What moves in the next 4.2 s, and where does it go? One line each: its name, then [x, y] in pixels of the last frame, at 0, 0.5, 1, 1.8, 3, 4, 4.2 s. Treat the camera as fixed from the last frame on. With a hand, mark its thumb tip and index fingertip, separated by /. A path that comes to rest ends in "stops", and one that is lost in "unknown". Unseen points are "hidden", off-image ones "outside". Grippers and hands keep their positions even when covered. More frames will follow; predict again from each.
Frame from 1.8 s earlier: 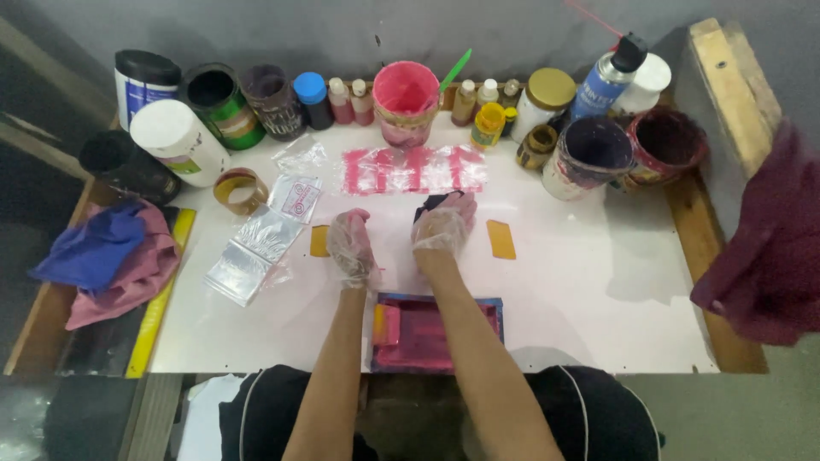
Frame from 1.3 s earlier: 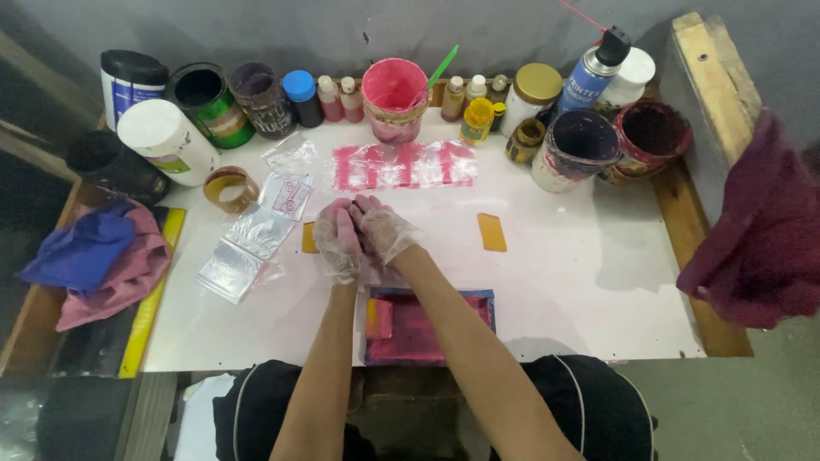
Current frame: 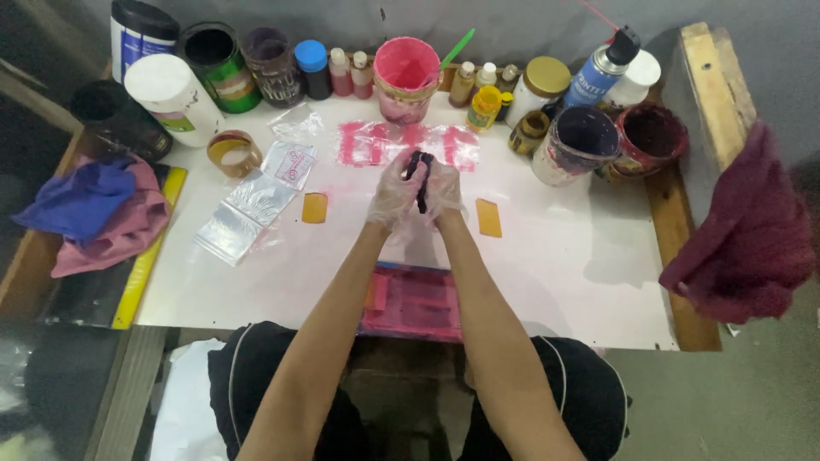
black patterned rag: [420, 177] [465, 190] [441, 217] [384, 233] [528, 212] [600, 248] [600, 248]
left hand: [423, 164]/[415, 155] [408, 169]/[413, 170] [379, 170]/[377, 173] [378, 154]/[380, 157] [528, 198]/[522, 190] [549, 179]/[548, 189] [487, 196]/[504, 187]
right hand: [419, 166]/[410, 177] [455, 178]/[457, 173] [437, 214]/[438, 194] [377, 234]/[387, 220] [543, 187]/[530, 196] [565, 181]/[549, 185] [522, 205]/[506, 198]

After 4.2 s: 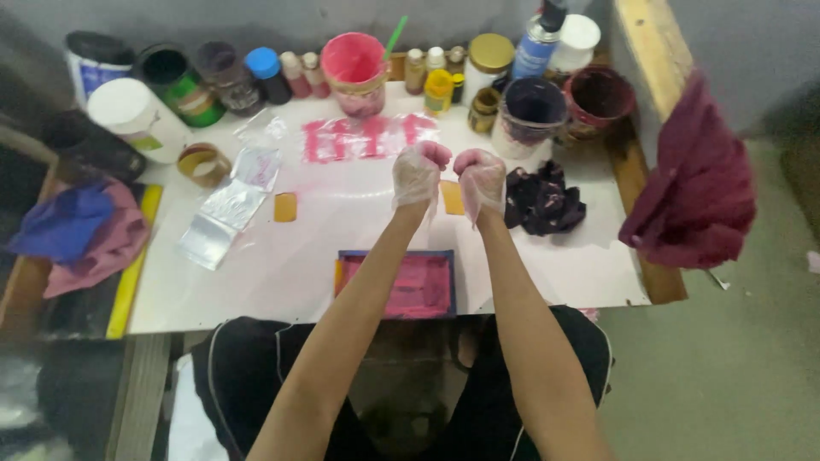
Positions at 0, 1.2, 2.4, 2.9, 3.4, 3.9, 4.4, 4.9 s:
clear plastic strip: hidden hidden [247, 197] [233, 189] [237, 170] [368, 161] [431, 172] [413, 200]
left hand: [435, 165]/[450, 153] [255, 194]/[256, 185] [203, 163]/[207, 169] [151, 141]/[167, 156] [101, 156]/[126, 171] [267, 128]/[290, 151] [401, 163]/[396, 151] [379, 179]/[363, 165]
right hand: [470, 168]/[453, 164] [271, 193]/[263, 188] [241, 205]/[246, 201] [226, 184]/[233, 182] [250, 148]/[247, 151] [393, 131]/[392, 136] [451, 158]/[452, 163] [436, 179]/[437, 184]

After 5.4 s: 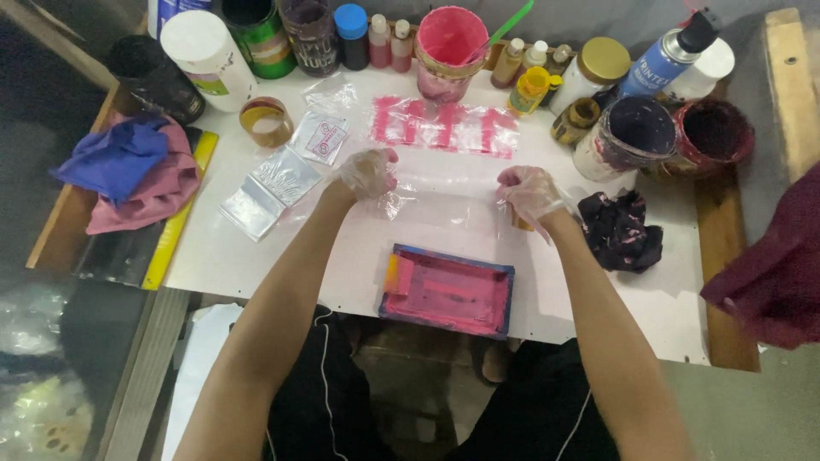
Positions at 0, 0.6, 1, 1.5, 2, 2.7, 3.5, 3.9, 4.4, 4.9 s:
clear plastic strip: [445, 205] [442, 203] [445, 204] [429, 202] stops
left hand: [398, 185]/[395, 159] [391, 170]/[379, 155] [393, 182]/[389, 180] [374, 181]/[372, 176] [376, 178]/[370, 173] [367, 175]/[366, 182] [360, 181]/[360, 186] stops
right hand: [497, 193]/[496, 182] [567, 195]/[565, 194] [511, 200]/[509, 195] [493, 189]/[492, 189] [490, 193]/[487, 191] [508, 194]/[500, 195] [501, 182]/[502, 179] [491, 191]/[502, 171] [491, 168]/[509, 167] [502, 195]/[501, 171]

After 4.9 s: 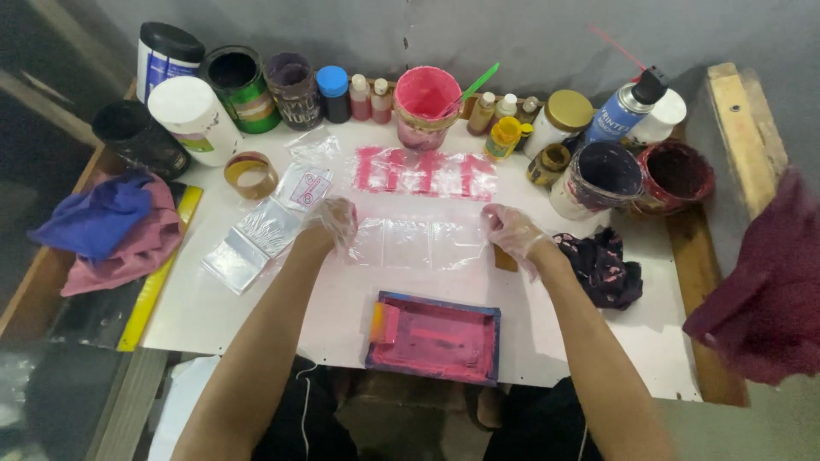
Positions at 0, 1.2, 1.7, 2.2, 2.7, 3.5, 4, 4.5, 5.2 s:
clear plastic strip: [416, 243] [416, 244] [416, 240] [415, 241] [419, 244] [414, 241] [433, 195] [425, 229] [419, 230]
left hand: [351, 226]/[347, 231] [347, 228]/[347, 233] [350, 223]/[349, 229] [351, 224]/[351, 229] [351, 224]/[351, 227] [348, 218]/[345, 225] [371, 186]/[367, 184] [348, 231]/[352, 222] [368, 204]/[349, 210]
right hand: [487, 238]/[484, 215] [474, 212]/[485, 207] [484, 237]/[489, 202] [494, 243]/[486, 212] [475, 213]/[486, 211] [464, 233]/[481, 230] [502, 190]/[503, 196] [506, 236]/[496, 236] [469, 237]/[467, 224]

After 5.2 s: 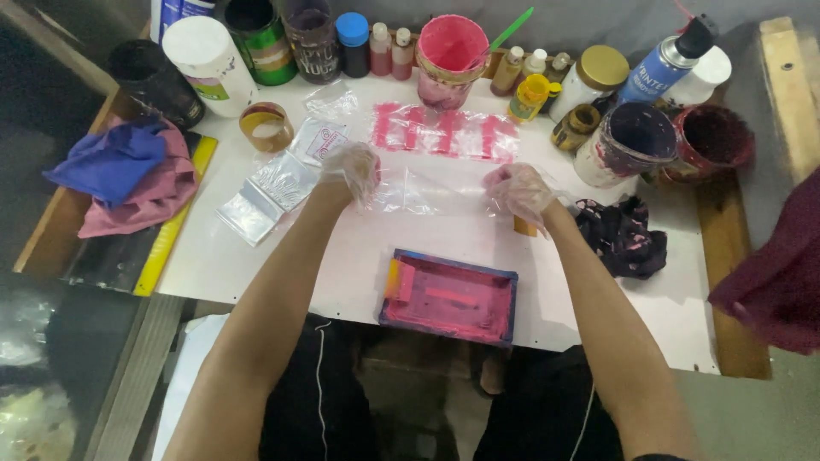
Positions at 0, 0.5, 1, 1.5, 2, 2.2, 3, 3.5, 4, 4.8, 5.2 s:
left hand: [380, 164]/[361, 170] [366, 191]/[366, 179] [361, 175]/[368, 162] [359, 173]/[370, 160] [364, 175]/[369, 165] [367, 180]/[367, 168] [356, 173]/[358, 166] [354, 159]/[355, 151] [419, 146]/[407, 156] [391, 99]/[431, 108] [395, 104]/[429, 112]
right hand: [484, 198]/[482, 185] [500, 208]/[506, 180] [483, 192]/[494, 172] [498, 196]/[503, 177] [502, 193]/[502, 192] [505, 195]/[506, 192] [499, 194]/[517, 181] [508, 176]/[520, 175] [516, 142]/[512, 162] [441, 268]/[439, 262] [450, 265]/[451, 257]

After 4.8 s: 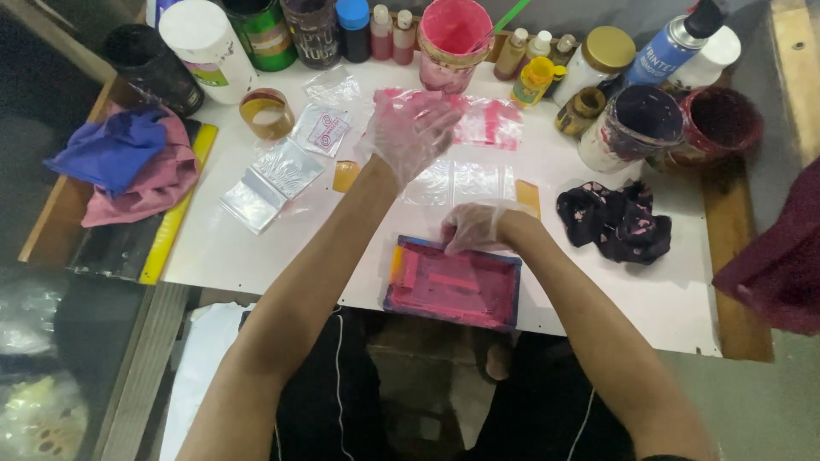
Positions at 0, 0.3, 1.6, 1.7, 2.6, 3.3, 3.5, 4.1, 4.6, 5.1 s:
blue screen-printing frame with pink ink: [454, 282] [456, 277] [455, 176] [450, 181] [456, 202] [463, 139] [447, 141] [429, 154] [433, 161] [450, 144]
small orange-handled squeegee: [404, 266] [404, 266] [404, 266] [404, 266] [467, 155] [497, 89] [476, 93] [458, 98] [461, 102] [483, 73]
left hand: [394, 85]/[435, 94] [399, 90]/[433, 99] [418, 142]/[432, 137] [421, 159]/[412, 148] [442, 178]/[432, 152] [455, 101]/[458, 103] [441, 110]/[435, 101] [413, 119]/[403, 104] [419, 133]/[410, 119] [413, 154]/[426, 107]
right hand: [445, 257]/[443, 251] [454, 254]/[455, 246] [478, 165]/[486, 169] [474, 169]/[484, 173] [474, 151]/[472, 146] [499, 78]/[493, 74] [478, 84]/[476, 77] [456, 87]/[455, 79] [464, 93]/[463, 87] [504, 73]/[499, 67]

